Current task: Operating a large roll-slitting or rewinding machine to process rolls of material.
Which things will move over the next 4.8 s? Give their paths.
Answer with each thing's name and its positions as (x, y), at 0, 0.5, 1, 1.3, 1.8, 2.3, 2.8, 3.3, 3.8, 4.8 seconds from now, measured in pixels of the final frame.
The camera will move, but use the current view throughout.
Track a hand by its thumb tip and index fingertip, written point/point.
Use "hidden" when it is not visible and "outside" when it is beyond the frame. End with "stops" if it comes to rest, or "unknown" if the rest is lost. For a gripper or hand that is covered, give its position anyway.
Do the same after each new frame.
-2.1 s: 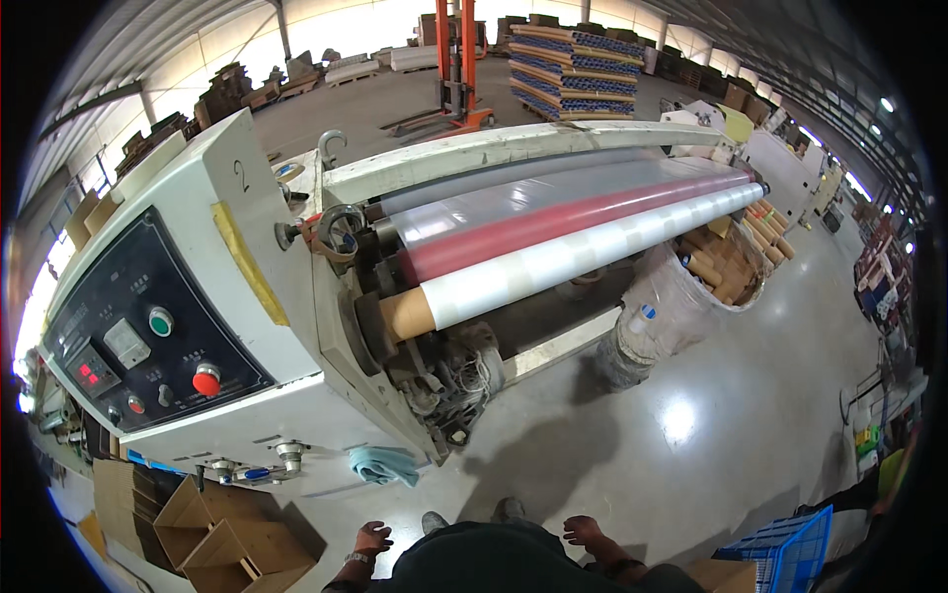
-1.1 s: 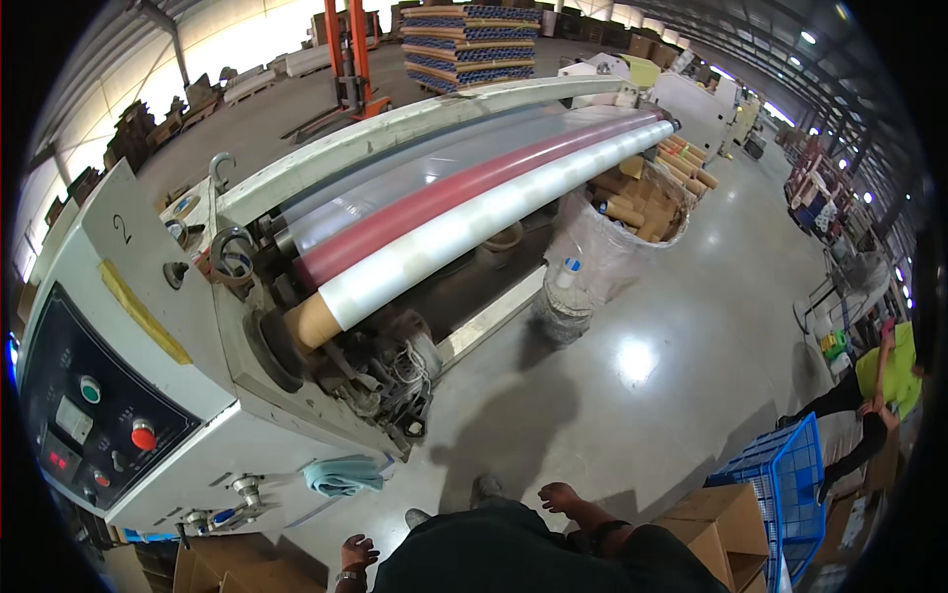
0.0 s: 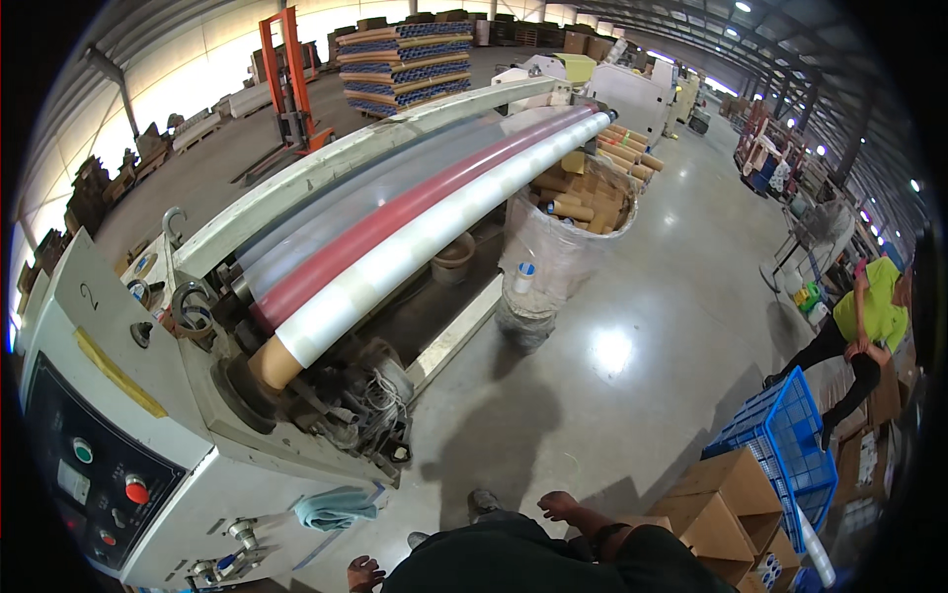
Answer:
left hand: (373, 563)/(373, 558) (377, 558)/(375, 553) (381, 566)/(376, 563) (345, 578)/(349, 579) outside/(216, 590) (220, 566)/(213, 562) (223, 561)/(218, 560) (214, 563)/(213, 563) (211, 565)/(211, 565) (359, 439)/(330, 408)
right hand: (541, 513)/(540, 508) (546, 525)/(545, 513) (548, 515)/(546, 504) (548, 500)/(541, 494) (368, 513)/(357, 503) (246, 564)/(228, 549) (239, 562)/(238, 558) (243, 565)/(244, 562) (242, 566)/(244, 564) (473, 429)/(470, 420)

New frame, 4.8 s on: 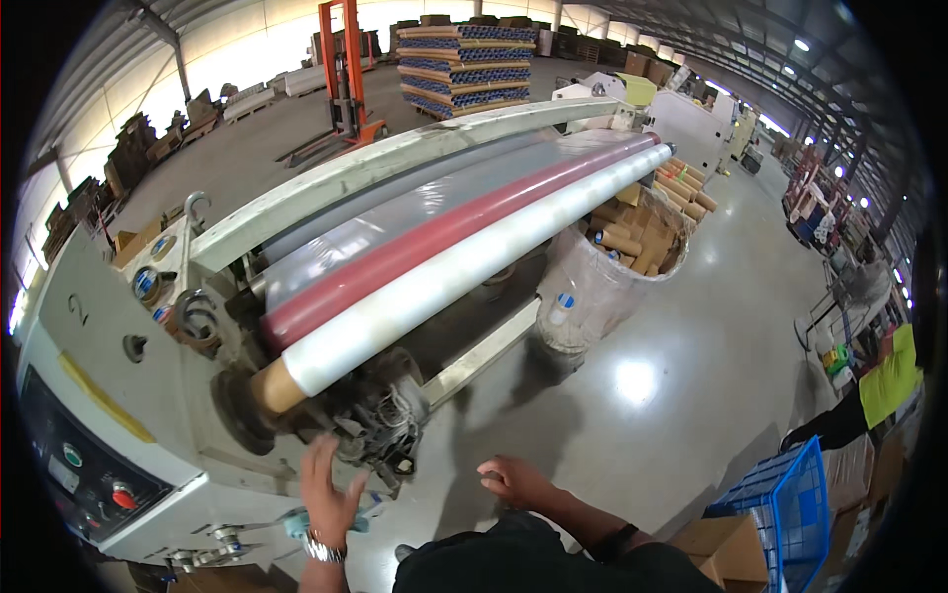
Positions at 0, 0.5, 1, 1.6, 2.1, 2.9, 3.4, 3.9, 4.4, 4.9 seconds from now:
white plastic film roll: (481, 255) (541, 223) (528, 253) (482, 323) (580, 269) (580, 269) (580, 269) (580, 269) (524, 297) (475, 337)
thin metal knife: hidden hidden (524, 142) (478, 129) (330, 304) hidden hidden hidden (482, 117) (456, 129)
left hand: (362, 479)/(336, 445) (408, 332)/(403, 275) (411, 335)/(393, 288) (392, 305)/(370, 286) (283, 352)/(278, 352) (266, 375)/(267, 373) (420, 267)/(404, 266) (438, 259)/(429, 261) (462, 248)/(448, 232) (440, 324)/(425, 296)
right hand: (486, 484)/(485, 472) (598, 358)/(596, 348) (514, 148)/(513, 148) (486, 137)/(486, 143) (339, 301)/(335, 305) (448, 264)/(450, 266) (624, 166)/(624, 168) (666, 129)/(666, 130) (479, 128)/(473, 130) (590, 194)/(574, 175)

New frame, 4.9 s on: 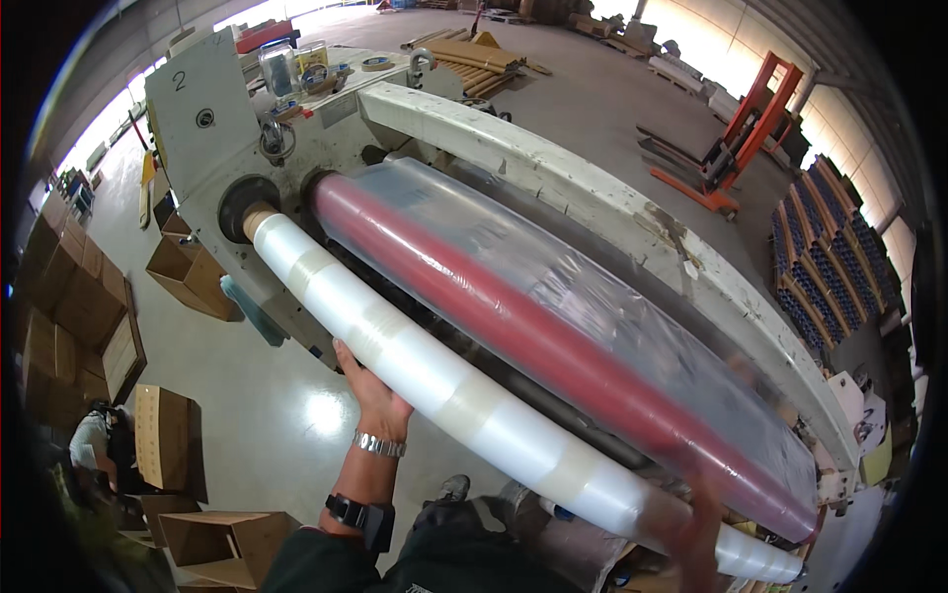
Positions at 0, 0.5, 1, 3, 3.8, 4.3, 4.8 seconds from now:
white plastic film roll: (467, 403) (632, 481) (724, 499) hidden hidden hidden hidden
left hand: (335, 340)/(386, 316) (455, 410)/(473, 383) (527, 377)/(499, 345) unknown
right hand: (651, 513)/(686, 474) (645, 520)/(654, 487) (787, 579)/(806, 569) unknown

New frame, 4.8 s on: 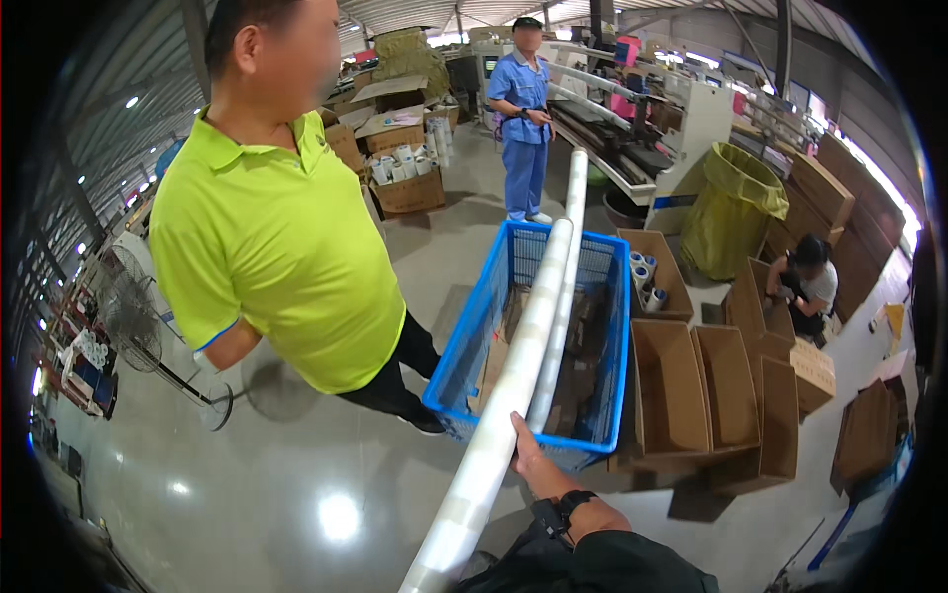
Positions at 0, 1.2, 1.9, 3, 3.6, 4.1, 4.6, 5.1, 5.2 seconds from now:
white plastic film roll: (507, 400) (573, 309) stops
right hand: (511, 413)/(494, 416) (543, 469)/(546, 473) outside unknown

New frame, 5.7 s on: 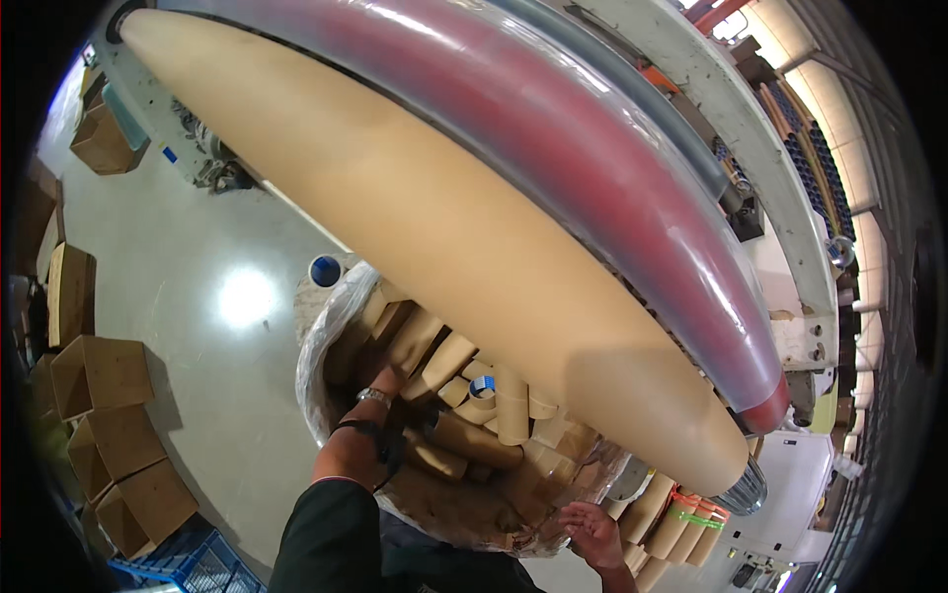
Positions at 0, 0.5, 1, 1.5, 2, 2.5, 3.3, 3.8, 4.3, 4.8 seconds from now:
long brown cardboard core: (430, 230) (430, 230) (393, 177) (286, 103) (203, 47) stops
short brown cardboard core: (410, 345) (516, 532) (732, 544) (717, 464) (692, 484) (477, 221) stops
left hand: (418, 378)/(412, 368) (469, 529)/(480, 494) (656, 446)/(736, 409) (436, 225)/(497, 159) (241, 416)/(225, 363) (132, 264)/(125, 239) (117, 55)/(113, 52) (121, 45)/(126, 47) (118, 53)/(121, 50) unknown
right hand: (572, 530)/(578, 506) (542, 552)/(555, 512) (711, 571)/(743, 544) (692, 484)/(740, 428) (549, 379)/(627, 258) (219, 84)/(253, 15) outside outside outside outside

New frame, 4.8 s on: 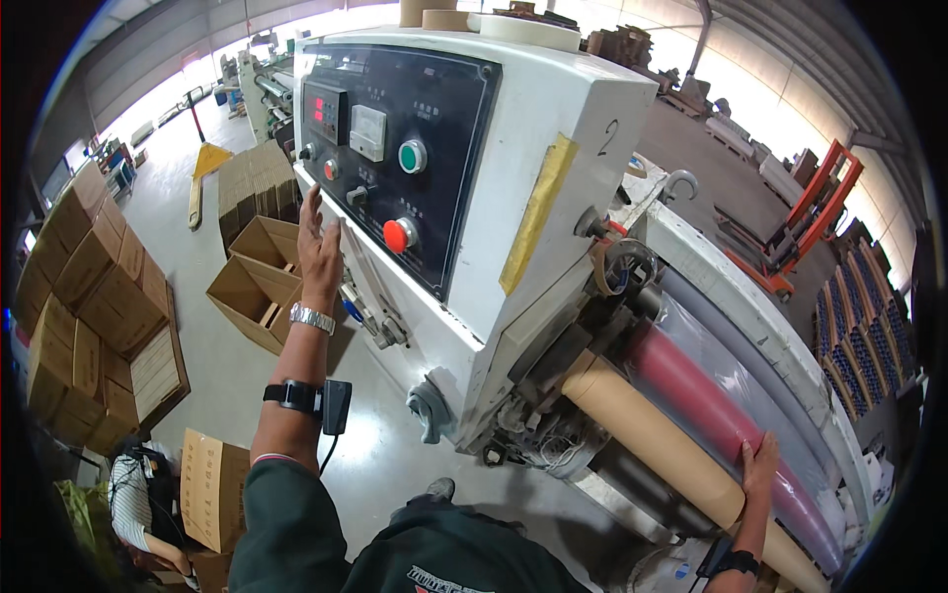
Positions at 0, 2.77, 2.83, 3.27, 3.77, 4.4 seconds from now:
right hand: (747, 444)/(771, 434) (588, 565)/(606, 561) (582, 565)/(598, 561) (555, 587)/(557, 588) outside/(553, 592) (552, 591)/(548, 592)

